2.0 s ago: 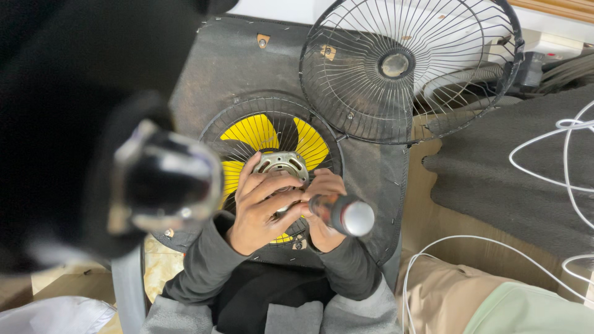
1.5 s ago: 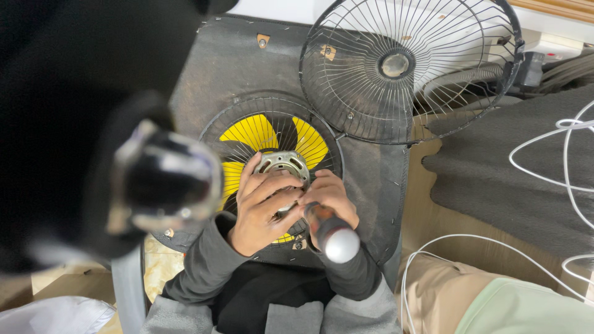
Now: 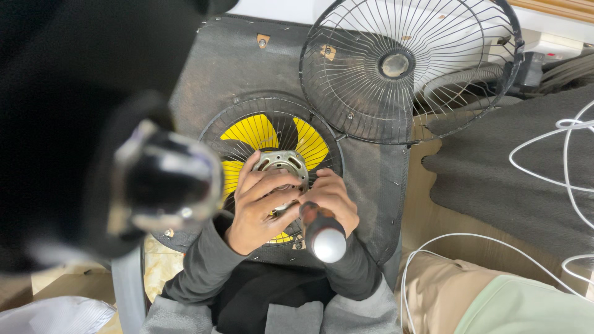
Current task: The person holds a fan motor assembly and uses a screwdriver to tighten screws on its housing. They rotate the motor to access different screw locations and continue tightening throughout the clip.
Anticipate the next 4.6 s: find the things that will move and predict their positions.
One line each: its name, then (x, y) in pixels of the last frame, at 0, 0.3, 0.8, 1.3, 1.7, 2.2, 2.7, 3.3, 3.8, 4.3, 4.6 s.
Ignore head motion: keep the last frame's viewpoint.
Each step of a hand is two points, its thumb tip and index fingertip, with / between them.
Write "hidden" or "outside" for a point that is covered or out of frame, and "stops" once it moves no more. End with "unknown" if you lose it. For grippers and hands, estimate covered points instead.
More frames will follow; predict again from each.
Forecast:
red and black screwdriver: (316, 225) (327, 215) (323, 227) (312, 235) (326, 220) (327, 222) (313, 228) (337, 208) (341, 200) (324, 218) (323, 228)
right hand: (294, 211)/(306, 199) (296, 207)/(308, 195) (295, 213)/(309, 199) (292, 217)/(304, 197) (296, 210)/(304, 196) (293, 210)/(307, 197) (292, 217)/(306, 199) (302, 209)/(310, 195) (305, 204)/(308, 194) (298, 214)/(305, 197) (296, 213)/(303, 199)

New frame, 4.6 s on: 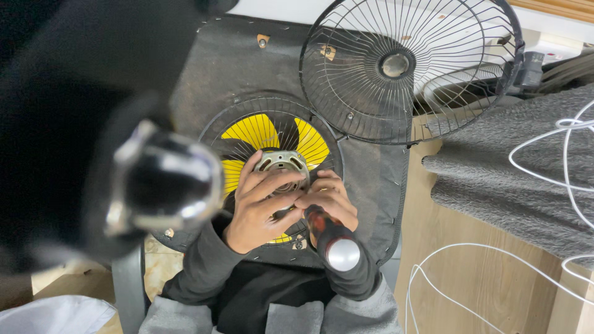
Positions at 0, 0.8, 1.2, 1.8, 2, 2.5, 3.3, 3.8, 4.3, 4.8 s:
red and black screwdriver: (324, 229) (316, 231) (312, 229) (327, 223) (331, 216) (327, 225) (329, 209) (329, 212) (341, 218) (327, 222)

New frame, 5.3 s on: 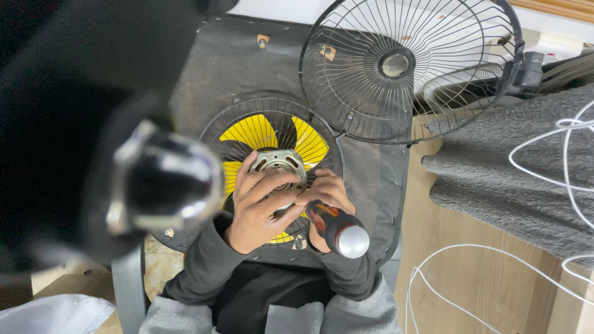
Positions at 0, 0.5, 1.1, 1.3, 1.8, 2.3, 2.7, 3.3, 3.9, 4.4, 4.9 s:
red and black screwdriver: (328, 221) (339, 215) (341, 211) (338, 208) (312, 220) (313, 221) (315, 228) (324, 215) (320, 225) (312, 236) (318, 232)
right hand: (297, 215)/(302, 197) (294, 208)/(303, 197) (297, 206)/(302, 195) (297, 205)/(301, 195) (293, 211)/(306, 197) (290, 212)/(302, 198) (291, 219)/(304, 202) (291, 211)/(304, 197) (291, 215)/(303, 201) (290, 225)/(303, 203) (290, 215)/(304, 201)

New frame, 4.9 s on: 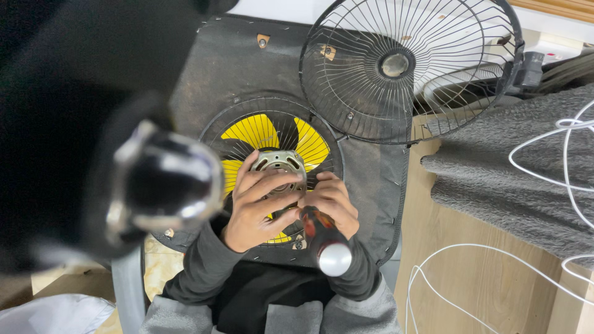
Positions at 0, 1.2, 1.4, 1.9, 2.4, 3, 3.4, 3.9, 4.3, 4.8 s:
fan motor assembly with yellow blades and rear guard: (276, 168) (277, 168) (277, 169) (265, 169) (266, 168) (251, 156) (216, 153) (185, 129) (203, 138) (229, 170)
red and black screwdriver: (319, 231) (334, 229) (347, 209) (407, 151) (349, 111) (349, 112) (341, 113) (319, 124) (290, 172) (289, 212)
round black wire front fan grille: (397, 65) (397, 65) (397, 65) (397, 65) (397, 65) (402, 63) (399, 63) (396, 65) (367, 88) (294, 121)
left hand: (298, 211)/(298, 200) (302, 208)/(299, 198) (304, 208)/(302, 193) (274, 187)/(264, 155) (283, 200)/(254, 142) (269, 184)/(242, 128) (228, 176)/(190, 105) (166, 169)/(147, 86) (145, 172)/(157, 98) (138, 190)/(180, 135)
right hand: (291, 214)/(305, 200) (295, 218)/(300, 202) (305, 214)/(307, 203) (380, 170)/(374, 170) (353, 130)/(356, 134) (350, 130)/(351, 131) (346, 132)/(347, 134) (334, 143)/(343, 148) (311, 167)/(315, 162) (268, 220)/(251, 201)

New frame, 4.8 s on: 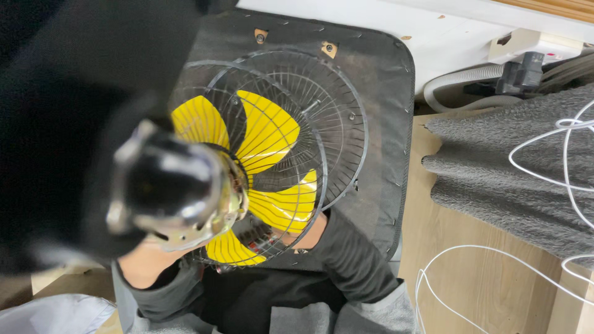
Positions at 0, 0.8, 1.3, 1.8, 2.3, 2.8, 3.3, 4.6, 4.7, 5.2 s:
fan motor assembly with yellow blades and rear guard: (227, 178) (258, 152) (263, 160) (271, 180) (273, 188) (273, 187) (277, 176) (274, 169) stops
red and black screwdriver: (289, 216) (288, 306) (349, 166) (358, 129) (360, 131) (385, 212) (396, 189) (373, 196) (373, 194) (367, 197)
round black wire front fan grille: (292, 125) (265, 151) (264, 157) (268, 171) (267, 179) stops
left hand: (135, 200)/(177, 144) (258, 198)/(227, 129) (268, 208)/(252, 145) (281, 213)/(278, 158) (279, 225)/(281, 168) (274, 232)/(281, 178) (277, 217)/(285, 164) (272, 209)/(281, 155) (272, 209)/(281, 155) (277, 207)/(282, 160)
right hand: (269, 224)/(251, 206) (287, 278)/(307, 256) (359, 132)/(352, 117) (356, 141)/(345, 126) (369, 142)/(367, 126) (342, 221)/(327, 206) (337, 211)/(322, 198) (324, 210)/(308, 206) (325, 208)/(309, 202) (318, 208)/(305, 196)

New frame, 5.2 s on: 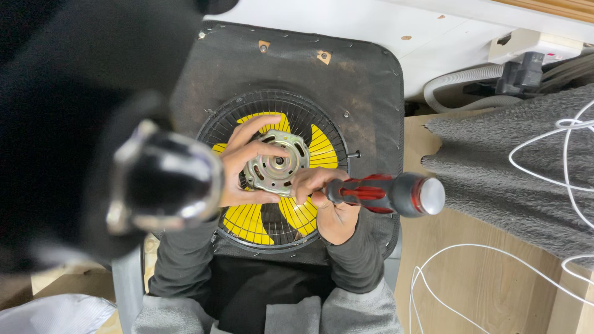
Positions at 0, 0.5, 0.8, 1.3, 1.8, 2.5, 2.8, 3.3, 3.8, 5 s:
red and black screwdriver: (367, 192) (345, 199) (381, 192) (377, 178) (319, 142) (301, 157) (314, 155) (316, 141) (324, 141) (323, 138)
left hand: (278, 203)/(284, 156) (286, 207)/(286, 156) (283, 197)/(284, 153) (281, 193)/(279, 150) (284, 193)/(283, 145) (270, 190)/(271, 132) (273, 192)/(273, 137) (275, 194)/(275, 138) (274, 197)/(275, 140) (275, 200)/(261, 115)
right hand: (319, 203)/(306, 191) (307, 200)/(305, 195) (327, 193)/(327, 185) (331, 178)/(334, 170) (306, 167)/(313, 147) (288, 188)/(299, 143) (290, 187)/(297, 147) (293, 192)/(301, 141) stops

